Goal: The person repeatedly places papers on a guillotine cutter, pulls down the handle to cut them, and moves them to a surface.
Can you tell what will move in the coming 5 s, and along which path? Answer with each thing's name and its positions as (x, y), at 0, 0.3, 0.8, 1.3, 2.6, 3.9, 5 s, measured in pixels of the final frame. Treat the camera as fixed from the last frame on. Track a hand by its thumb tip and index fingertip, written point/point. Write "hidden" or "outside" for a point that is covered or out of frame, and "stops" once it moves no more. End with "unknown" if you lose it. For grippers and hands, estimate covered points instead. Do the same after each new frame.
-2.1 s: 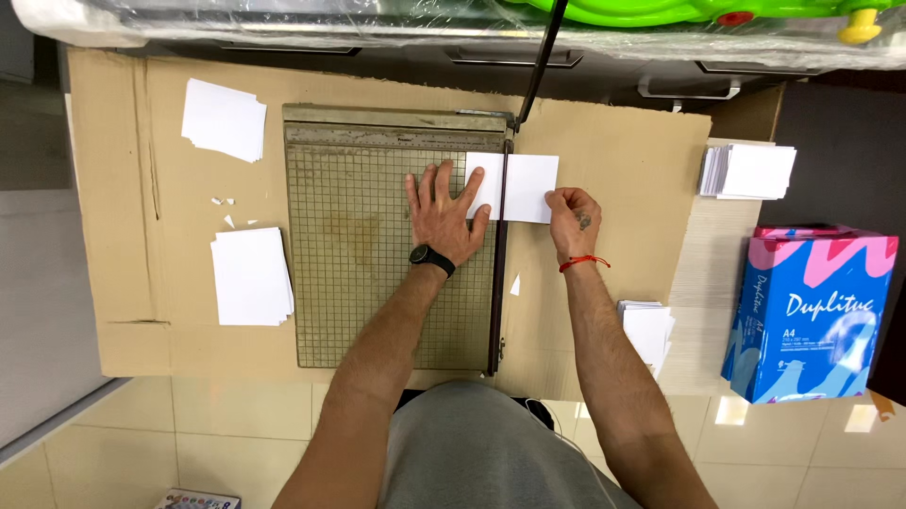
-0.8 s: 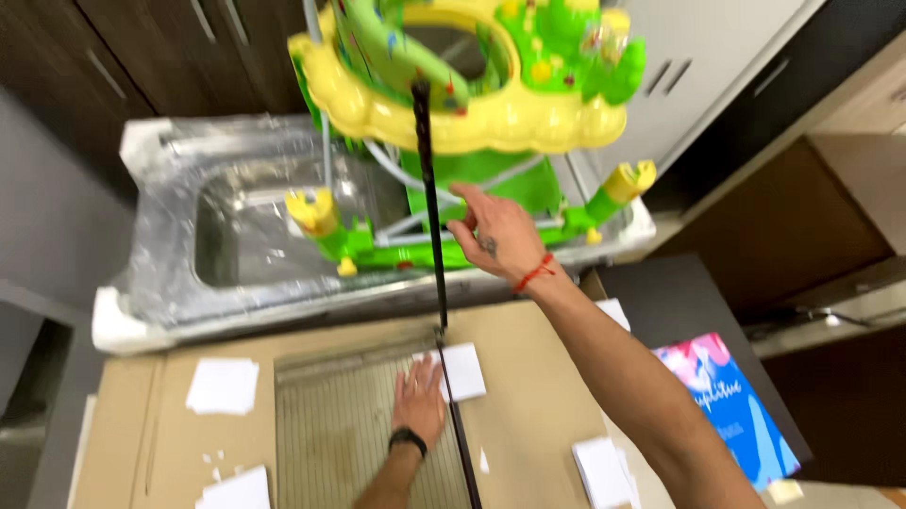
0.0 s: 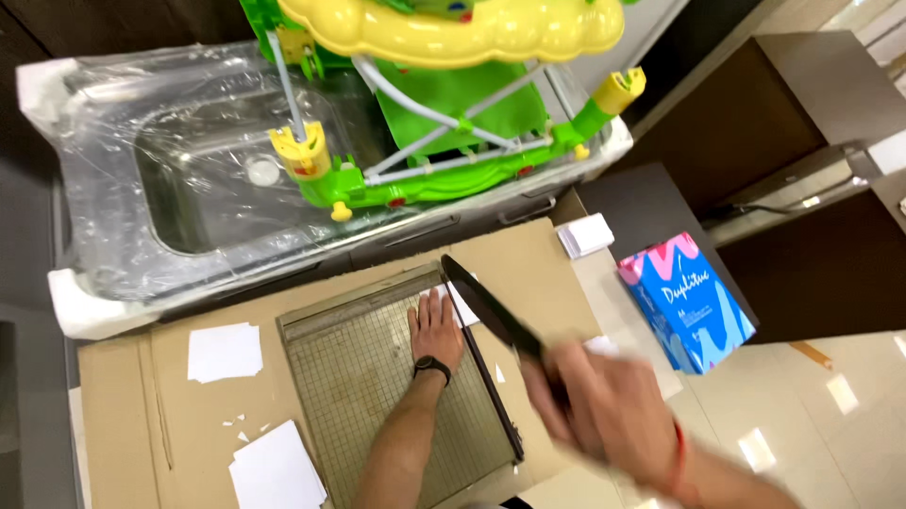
black guillotine blade arm with handle: (507, 325) (501, 361) (490, 361) (533, 361) (437, 216) stops
small batch of white paper sheets: (453, 304) (465, 301) (465, 306) (470, 300) (461, 304) (577, 354) (460, 465)
left hand: (455, 320)/(446, 292) (457, 323)/(447, 295) (459, 326)/(451, 297) (458, 321)/(449, 293) (437, 332)/(428, 305) (545, 379)/(538, 341) (423, 452)/(426, 440)
right hand: (528, 370)/(562, 381) (563, 497)/(553, 439) (532, 480)/(533, 445) (594, 446)/(601, 437) (471, 304)/(473, 298) (593, 475)/(590, 484) (457, 444)/(458, 429)

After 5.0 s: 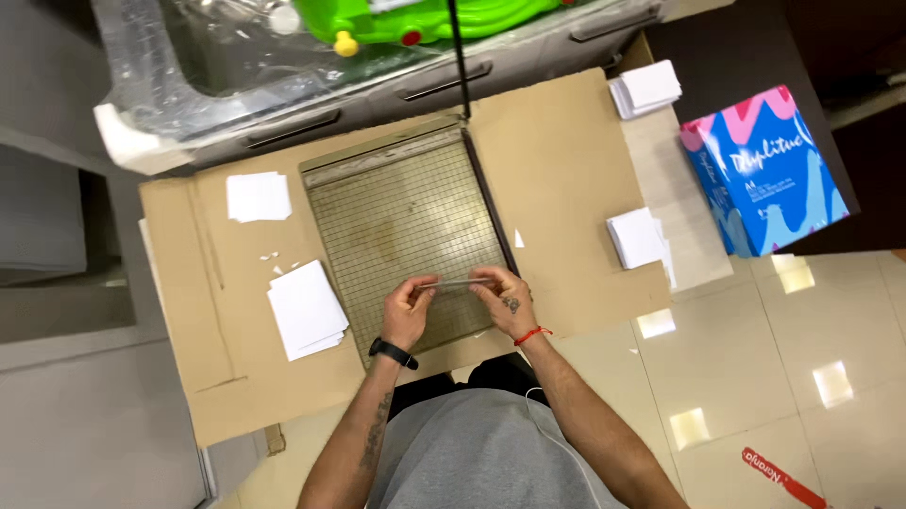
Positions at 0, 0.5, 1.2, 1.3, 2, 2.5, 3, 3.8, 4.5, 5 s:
small batch of white paper sheets: (453, 283) (440, 279) (483, 268) (513, 265) (641, 234) (637, 239) (645, 234) (605, 229) stops
left hand: (434, 286)/(438, 277) (427, 284)/(432, 273) (468, 266)/(464, 264) (495, 256)/(492, 254) (623, 229)/(624, 215) (623, 229)/(626, 216) (626, 234)/(625, 220) (415, 330)/(414, 327) (322, 377)/(320, 375) (314, 358)/(293, 349)
right hand: (466, 282)/(469, 270) (453, 280)/(449, 269) (494, 273)/(492, 270) (522, 273)/(520, 269) (636, 258)/(634, 268) (631, 265)/(632, 278) (635, 265)/(644, 287) (415, 280)/(446, 285) (324, 340)/(305, 316) (311, 332)/(298, 315)

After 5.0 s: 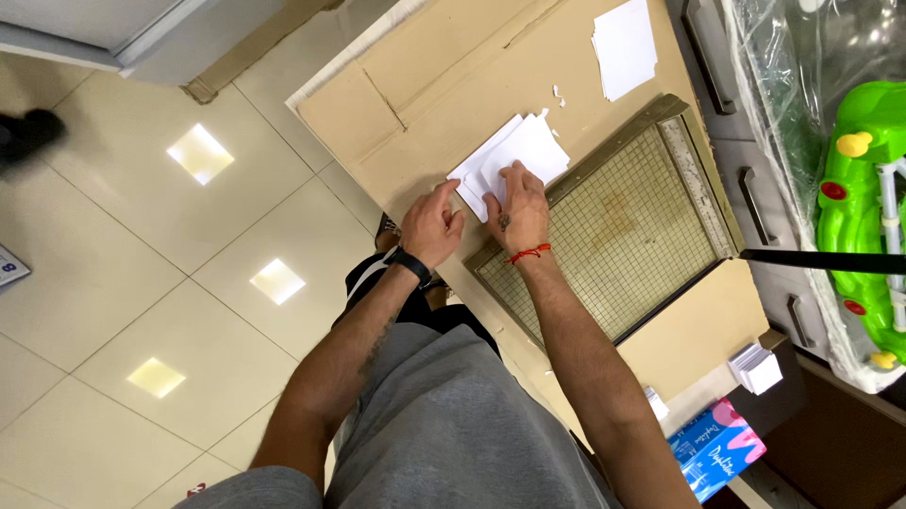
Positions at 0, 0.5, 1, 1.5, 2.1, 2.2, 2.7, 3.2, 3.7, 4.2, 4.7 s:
small batch of white paper sheets: (525, 158) (526, 155) (523, 156) (522, 155) (522, 155) (522, 155) (519, 155) (521, 156) (575, 260) (559, 276) (558, 271)
left hand: (460, 213)/(458, 183) (474, 207)/(468, 173) (474, 201)/(477, 173) (469, 206)/(478, 169) (462, 203)/(463, 170) (463, 203)/(463, 171) (464, 201)/(465, 180) (475, 197)/(486, 185) (549, 238)/(558, 232) (541, 255)/(553, 254) (546, 252)/(554, 247)
right hand: (485, 195)/(500, 172) (486, 191)/(505, 172) (483, 192)/(504, 170) (492, 192)/(505, 164) (487, 181)/(505, 164) (485, 180)/(505, 164) (475, 194)/(505, 166) (504, 182)/(509, 181) (599, 280)/(603, 277) (570, 296)/(575, 289) (569, 290)/(578, 283)

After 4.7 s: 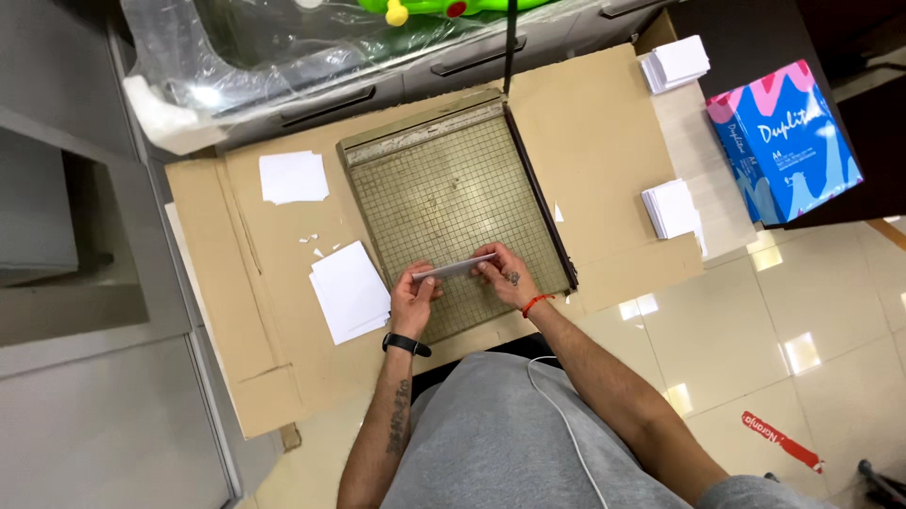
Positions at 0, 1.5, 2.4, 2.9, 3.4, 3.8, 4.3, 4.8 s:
small batch of white paper sheets: (454, 267) (469, 260) (486, 262) (513, 254) (518, 165) (516, 146) stops
left hand: (430, 275)/(430, 266) (412, 281)/(436, 264) (479, 281)/(487, 272) (502, 267)/(515, 262) (502, 178)/(487, 163) (505, 162)/(490, 140) (507, 161)/(491, 140) (507, 162)/(499, 134)
right hand: (479, 261)/(475, 251) (497, 259)/(486, 259) (511, 251)/(502, 252) (550, 241)/(549, 243) (537, 166)/(540, 169) (535, 143)/(536, 144) (537, 139)/(537, 140) (575, 132)/(582, 121)

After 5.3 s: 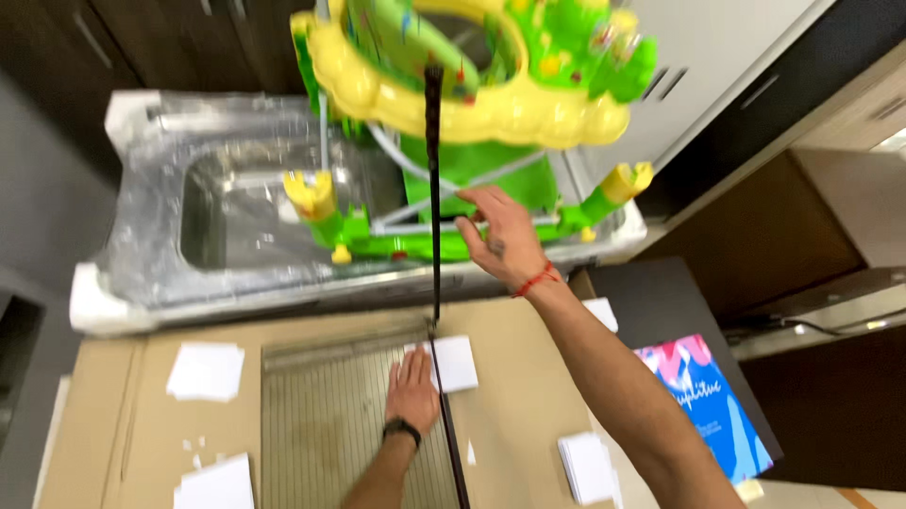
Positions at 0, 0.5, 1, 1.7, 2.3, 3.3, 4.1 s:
black guillotine blade arm with handle: (435, 191) (428, 225) (471, 455) (464, 439) (480, 441) (438, 210) (435, 239)
small batch of white paper sheets: (443, 365) (441, 370) (447, 367) (449, 372) (453, 367) (445, 374) (464, 372)
right hand: (458, 220)/(456, 197) (427, 166)/(447, 107) outside outside outside (462, 142)/(440, 75) (469, 378)/(471, 379)

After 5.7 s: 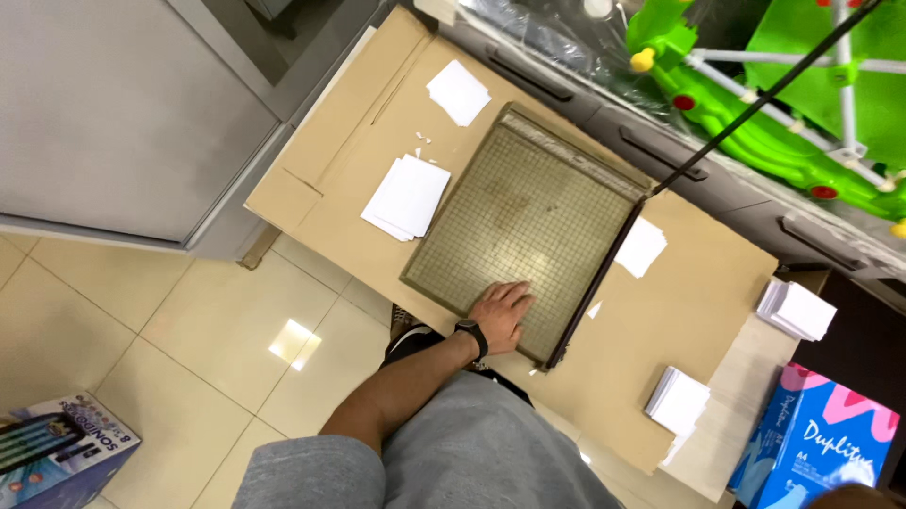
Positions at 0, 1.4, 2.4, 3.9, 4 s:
thick stack of white paper sheets: (406, 198) (399, 200) (330, 264) (513, 269) (516, 267)
left hand: (519, 327)/(530, 298) (384, 212)/(377, 189) (335, 271)/(330, 272) (499, 265)/(501, 242) (502, 261)/(503, 240)
right hand: (797, 399)/(813, 370) (391, 221)/(423, 214) (343, 262)/(357, 236) (533, 273)/(534, 275) (536, 270)/(535, 274)

